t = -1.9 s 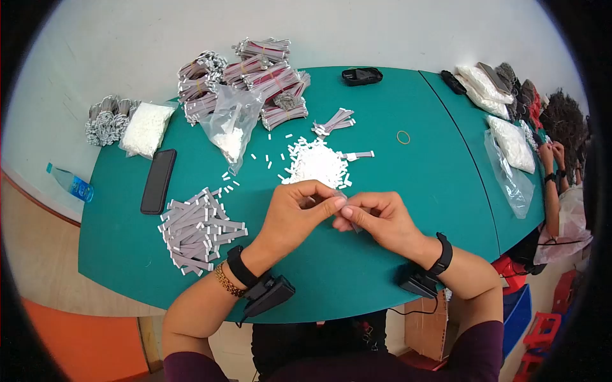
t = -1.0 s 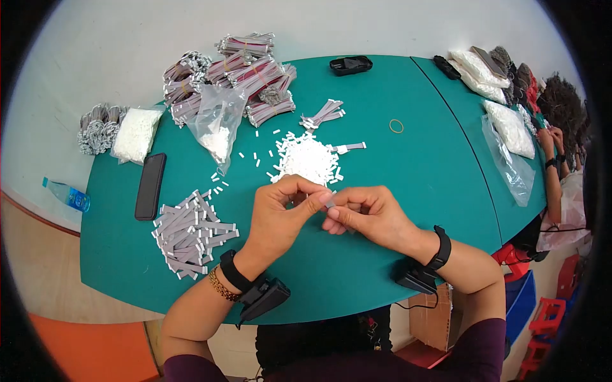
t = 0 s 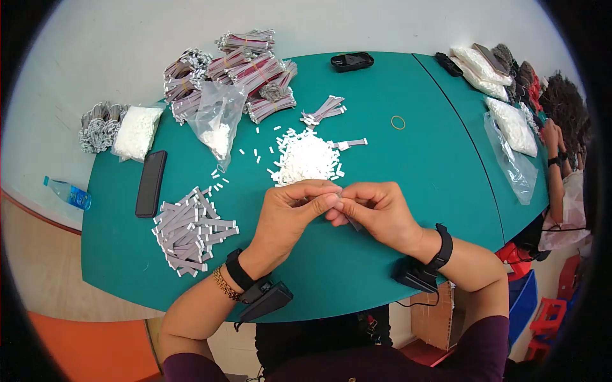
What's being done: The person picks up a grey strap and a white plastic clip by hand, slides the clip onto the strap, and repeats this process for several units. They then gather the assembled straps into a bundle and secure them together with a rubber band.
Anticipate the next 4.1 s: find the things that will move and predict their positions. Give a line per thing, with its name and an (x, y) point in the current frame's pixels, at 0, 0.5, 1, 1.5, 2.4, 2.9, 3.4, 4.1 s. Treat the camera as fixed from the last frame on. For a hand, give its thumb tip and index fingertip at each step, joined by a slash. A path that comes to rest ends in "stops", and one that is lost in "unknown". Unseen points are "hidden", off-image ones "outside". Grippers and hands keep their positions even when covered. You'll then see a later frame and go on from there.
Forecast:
left hand: (333, 201)/(337, 192) (333, 197)/(336, 190) (311, 197)/(315, 190) (316, 195)/(316, 191) (320, 194)/(328, 184) (324, 197)/(333, 189) stops
right hand: (337, 201)/(330, 207) (339, 201)/(332, 207) (345, 189)/(339, 197) (345, 190)/(338, 199) (340, 203)/(333, 212) stops

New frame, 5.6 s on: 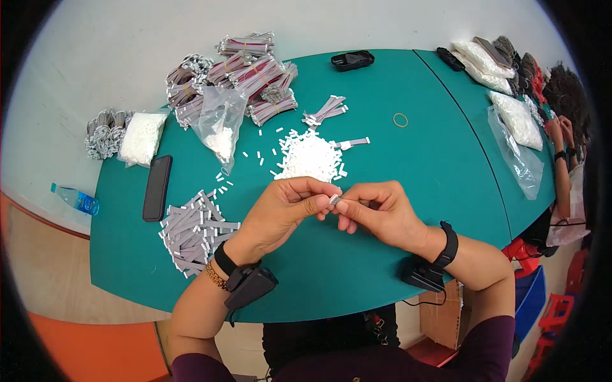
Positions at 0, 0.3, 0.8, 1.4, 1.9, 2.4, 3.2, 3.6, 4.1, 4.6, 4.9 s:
grey strap: (354, 212) (355, 214) (356, 216) (358, 217) (358, 219) (359, 221) (361, 226) (364, 228) (361, 228) (355, 222) (354, 221)

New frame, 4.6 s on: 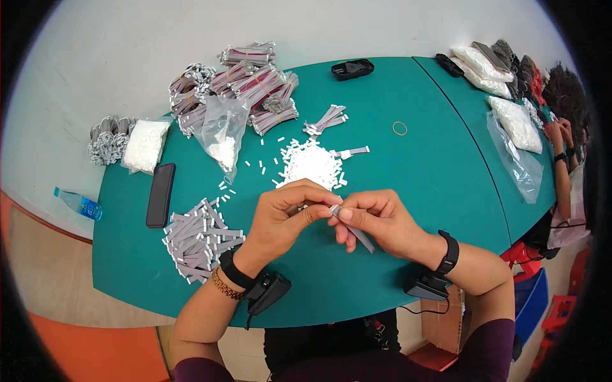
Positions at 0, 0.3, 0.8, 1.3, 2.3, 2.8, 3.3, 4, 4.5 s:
grey strap: (354, 230) (353, 229) (354, 224) (342, 217) (346, 216) (344, 224) (346, 223) (345, 220) (348, 219)
white plastic clip: (334, 208) (334, 209) (335, 207) (320, 203) (354, 241) (351, 244) (354, 243) (356, 239) (358, 237)
left hand: (327, 211)/(335, 200) (328, 213)/(336, 201) (331, 214)/(337, 199) (322, 203)/(320, 198) (333, 202)/(334, 192) (333, 205)/(336, 199) stops
right hand: (343, 212)/(334, 223) (345, 210)/(341, 217) (345, 207)/(342, 214) (336, 220)/(344, 233) (343, 208)/(335, 212) (339, 215)/(330, 223) (343, 213)/(333, 225) (345, 210)/(344, 210) (345, 212)/(347, 212)

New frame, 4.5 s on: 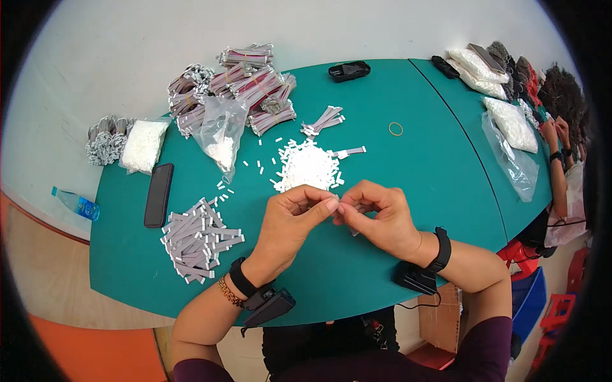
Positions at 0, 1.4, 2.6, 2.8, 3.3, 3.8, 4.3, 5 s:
grey strap: (346, 216) (344, 210) (350, 211) (358, 203) (357, 206) (354, 209) stops
white plastic clip: hidden hidden hidden hidden hidden (309, 184) (306, 180) (328, 200)
left hand: (333, 203)/(335, 200) (332, 200)/(334, 196) (322, 193)/(324, 190) (307, 190)/(308, 182) (309, 200)/(312, 191) (307, 190)/(306, 183) (305, 185)/(302, 179) (324, 201)/(326, 191)
right hand: (342, 209)/(345, 209) (340, 206)/(336, 209) (341, 205)/(335, 212) (346, 192)/(340, 198) (345, 194)/(341, 201) (343, 197)/(339, 205) unknown

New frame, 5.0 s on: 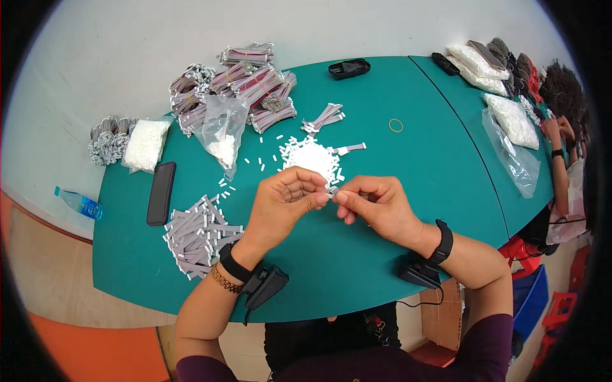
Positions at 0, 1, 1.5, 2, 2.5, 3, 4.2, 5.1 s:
grey strap: (352, 205) (350, 203) (349, 205) (348, 206) (347, 206) (348, 206) (350, 215) (355, 227)
white plastic clip: (328, 195) (325, 196) (327, 199) (328, 200) (328, 200) (329, 201) (330, 203) (332, 211)
left hand: (324, 196)/(326, 186) (318, 193)/(327, 190) (321, 195)/(329, 193) (322, 196)/(330, 194) (322, 197)/(330, 194) (323, 198)/(331, 195) (324, 208)/(329, 198) (327, 215)/(333, 202)
right hand: (341, 196)/(337, 203) (338, 204)/(336, 213) (338, 206)/(338, 216) (338, 205)/(338, 217) (338, 206)/(338, 216) (338, 206)/(337, 216) (337, 209)/(337, 220) (339, 212)/(340, 226)

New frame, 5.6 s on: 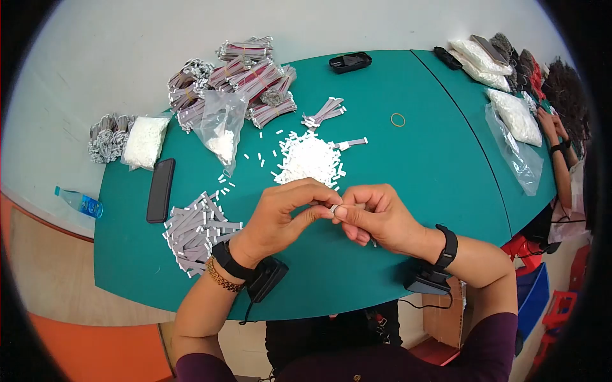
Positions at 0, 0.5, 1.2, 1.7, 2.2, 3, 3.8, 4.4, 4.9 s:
grey strap: (356, 226) (354, 224) (353, 228) (348, 218) (346, 218) (308, 194) (181, 229) hidden hidden
white plastic clip: (375, 244) (373, 242) (370, 240) (369, 238) (358, 228) (339, 209) hidden hidden hidden
white plastic clip: (334, 208) (331, 204) (331, 211) (326, 196) (327, 203) (276, 180) hidden hidden hidden
left hand: (329, 212)/(334, 201) (323, 209)/(334, 196) (329, 216)/(335, 203) (323, 202)/(331, 189) (328, 198)/(330, 199) (277, 177)/(280, 174) (161, 242)/(160, 241) (184, 283)/(166, 228) (191, 266)/(171, 200)
right hand: (339, 210)/(339, 223) (337, 212)/(337, 221) (336, 214)/(339, 227) (337, 209)/(336, 224) (333, 214)/(336, 229) (356, 163)/(340, 176) (323, 186)/(317, 197) (210, 201)/(213, 197) (211, 202)/(217, 199)

